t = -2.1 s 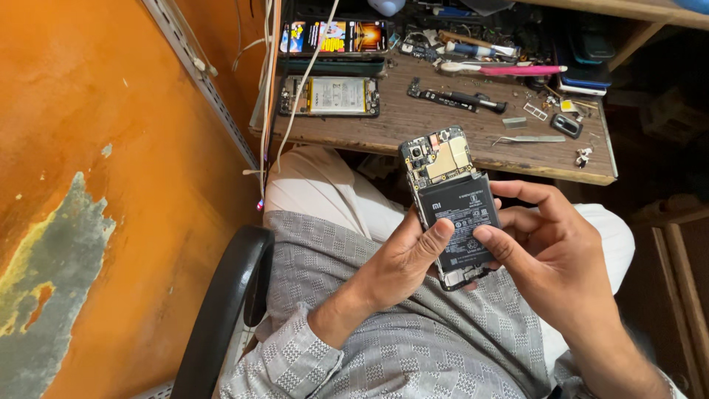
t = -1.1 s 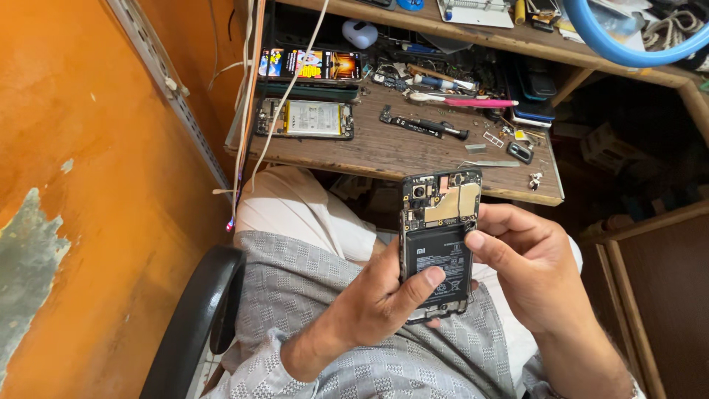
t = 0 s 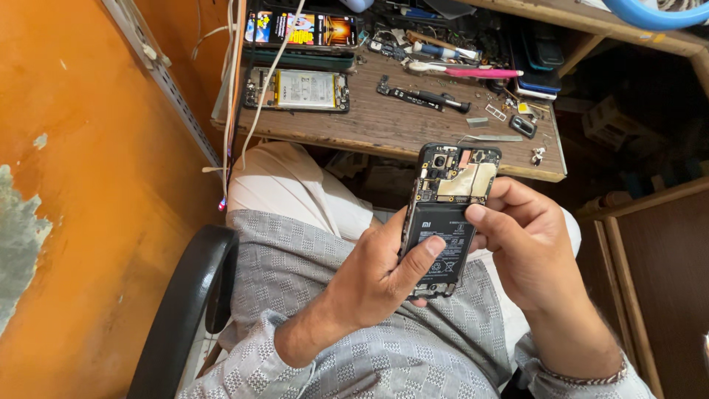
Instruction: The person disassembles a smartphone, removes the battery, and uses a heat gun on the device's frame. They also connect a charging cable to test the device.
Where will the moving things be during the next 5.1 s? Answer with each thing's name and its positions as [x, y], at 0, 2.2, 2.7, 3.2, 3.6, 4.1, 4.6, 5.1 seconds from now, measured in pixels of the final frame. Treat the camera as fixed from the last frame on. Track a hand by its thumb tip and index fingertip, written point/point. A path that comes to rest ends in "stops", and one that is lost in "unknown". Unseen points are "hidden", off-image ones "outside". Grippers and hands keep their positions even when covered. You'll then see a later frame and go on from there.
opened black smartphone: [445, 219] hidden hidden hidden [453, 40] [446, 63] [427, 83] [426, 89]
black Mi phone battery: [439, 242] hidden hidden hidden [462, 45] hidden hidden hidden
right hand: [477, 209]/[472, 203] outside outside outside [472, 108]/[483, 54] [462, 98]/[481, 67] [436, 113]/[446, 85] [449, 90]/[442, 86]

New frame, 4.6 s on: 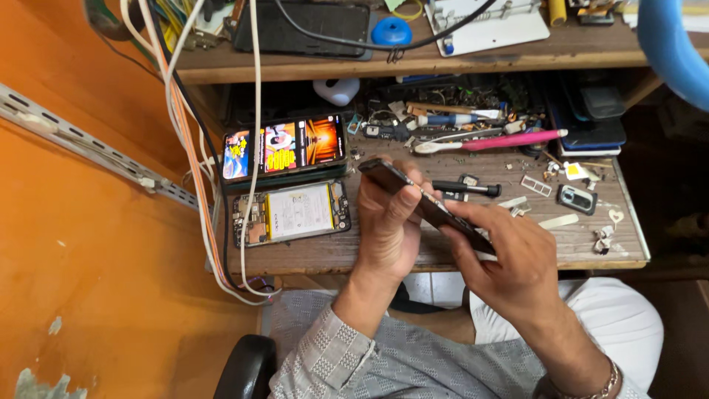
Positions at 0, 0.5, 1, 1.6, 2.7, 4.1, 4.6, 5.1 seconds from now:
opened black smartphone: [430, 208] [431, 214] [431, 224] [433, 221] [431, 214] [458, 186] [477, 175] [470, 168]
left hand: [414, 195]/[392, 164] [423, 197]/[399, 182] [428, 206]/[402, 178] [426, 202]/[402, 179] [427, 193]/[412, 177] [484, 149]/[465, 123] [518, 141]/[494, 89] [523, 132]/[500, 81]
right hand: [449, 230]/[455, 205] [460, 211]/[450, 203] [458, 214]/[455, 213] [453, 209]/[453, 211] [461, 200]/[458, 200] [505, 163]/[497, 172] [525, 159]/[515, 166] [524, 159]/[516, 169]

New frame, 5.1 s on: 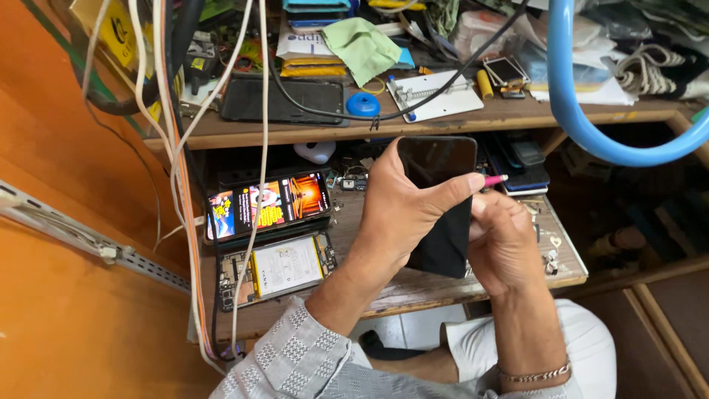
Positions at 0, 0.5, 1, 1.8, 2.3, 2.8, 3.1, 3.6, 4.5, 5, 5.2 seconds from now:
opened black smartphone: [439, 211] [444, 204] [447, 209] [448, 211] [448, 209] [445, 212] [441, 199] [409, 206] [444, 162] [447, 156] [446, 163]
black Mi phone battery: hidden hidden hidden hidden hidden hidden hidden [438, 236] [461, 192] stops
left hand: [480, 178]/[457, 141] [493, 176]/[467, 145] [500, 181]/[470, 153] [498, 184]/[470, 156] [497, 182]/[470, 154] [495, 185]/[468, 153] [470, 172]/[445, 141] [383, 182]/[381, 145] [406, 156]/[460, 86] [398, 143]/[469, 92] [405, 157]/[464, 99]
right hand: [480, 203]/[475, 211] [483, 203]/[480, 208] [484, 206]/[482, 215] [485, 210]/[482, 218] [484, 208]/[481, 215] [481, 211]/[478, 220] [508, 206]/[486, 206] [525, 216]/[498, 205] [432, 267]/[483, 184] [429, 255]/[499, 177] [433, 258]/[491, 179]

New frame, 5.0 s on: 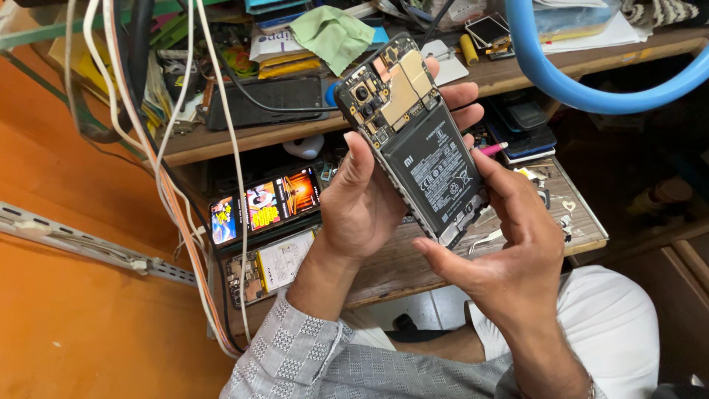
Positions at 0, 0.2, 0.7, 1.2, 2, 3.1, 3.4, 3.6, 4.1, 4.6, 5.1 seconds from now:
opened black smartphone: [413, 142] [414, 149] [439, 141] [443, 142] [411, 178] outside outside outside outside outside hidden
black Mi phone battery: [432, 168] [435, 174] hidden hidden [443, 198] hidden hidden hidden hidden hidden hidden
left hand: [346, 141]/[425, 74] [356, 153]/[423, 82] [382, 113]/[426, 92] [392, 110]/[433, 87] [397, 256]/[438, 94] outside outside outside outside outside unknown
right hand: [417, 241]/[475, 153] [421, 244]/[469, 157] [520, 197]/[417, 194] [525, 197]/[414, 194] [456, 270]/[471, 177] [365, 131]/[358, 97] [210, 153]/[190, 130] [169, 175]/[137, 158] [224, 186]/[197, 193] [90, 211]/[55, 214] [169, 298]/[130, 298]

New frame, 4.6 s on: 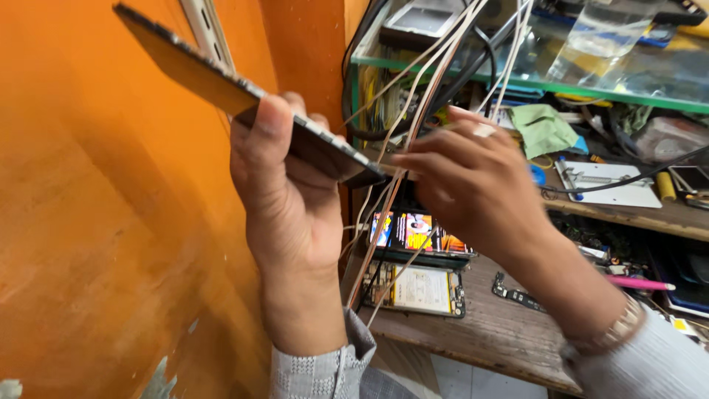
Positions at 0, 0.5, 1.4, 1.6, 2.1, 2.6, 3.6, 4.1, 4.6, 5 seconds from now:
opened black smartphone: [246, 100] [211, 95] [263, 170] [286, 225] [462, 206] outside [647, 245] [639, 254] [549, 266] [506, 281]
black Mi phone battery: hidden hidden hidden hidden hidden hidden hidden hidden [550, 280] [507, 290]
white charging cable: hidden hidden [418, 109] [391, 58] [498, 217] [650, 266] [606, 392] [665, 372] [577, 374] [482, 261]
left hand: [267, 114]/[268, 109] [233, 112]/[250, 114] [280, 193]/[279, 182] [294, 242]/[292, 218] [498, 241]/[478, 180] outside [669, 240]/[658, 217] [638, 227]/[636, 230] [512, 231]/[586, 253] [477, 254]/[537, 253]
right hand: [414, 177]/[401, 169] [431, 259]/[411, 243] [352, 220]/[354, 193] [358, 161]/[370, 157] [580, 267]/[575, 256] outside outside/[689, 381] outside [673, 393]/[666, 377] [628, 345]/[660, 323]

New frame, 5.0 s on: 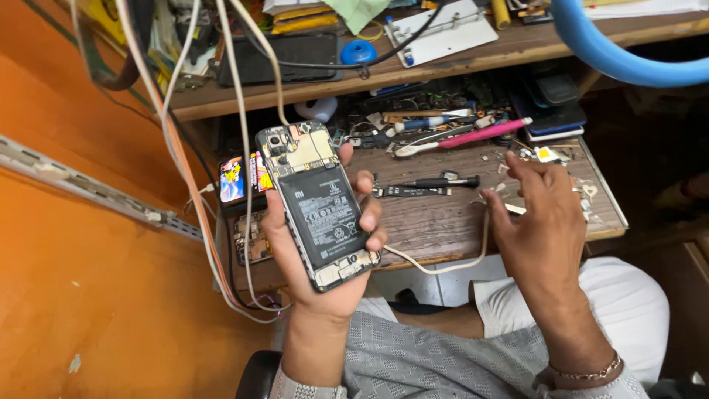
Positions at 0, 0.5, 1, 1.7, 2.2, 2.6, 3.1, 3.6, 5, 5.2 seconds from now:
opened black smartphone: [319, 205] [299, 211] [308, 217] [353, 220] [383, 218] [386, 219] [380, 216] [380, 221] [388, 215] [364, 216]
black Mi phone battery: [325, 215] [307, 222] [314, 228] [358, 230] [379, 227] [382, 228] [379, 226] [375, 231] [384, 228] [363, 226]
black flex cable with charging board: [412, 192] [381, 188] [399, 163] [433, 178] [404, 214] [404, 222] [404, 215] [416, 226] [418, 218] [396, 212]
left hand: [266, 192]/[348, 151] [248, 206]/[325, 157] [259, 208]/[332, 165] [309, 204]/[375, 181] [346, 189]/[393, 195] [351, 189]/[396, 199] [343, 186]/[400, 199] [405, 245]/[415, 196] [402, 232]/[407, 213] [383, 222]/[391, 192]
right hand: [484, 197]/[505, 163] [381, 203]/[376, 176] [399, 156]/[395, 128] [433, 182]/[434, 148] [415, 290]/[378, 284] [421, 307]/[389, 295] [415, 301]/[390, 288] [445, 184]/[426, 160] [413, 184]/[402, 162] [420, 205]/[427, 163]

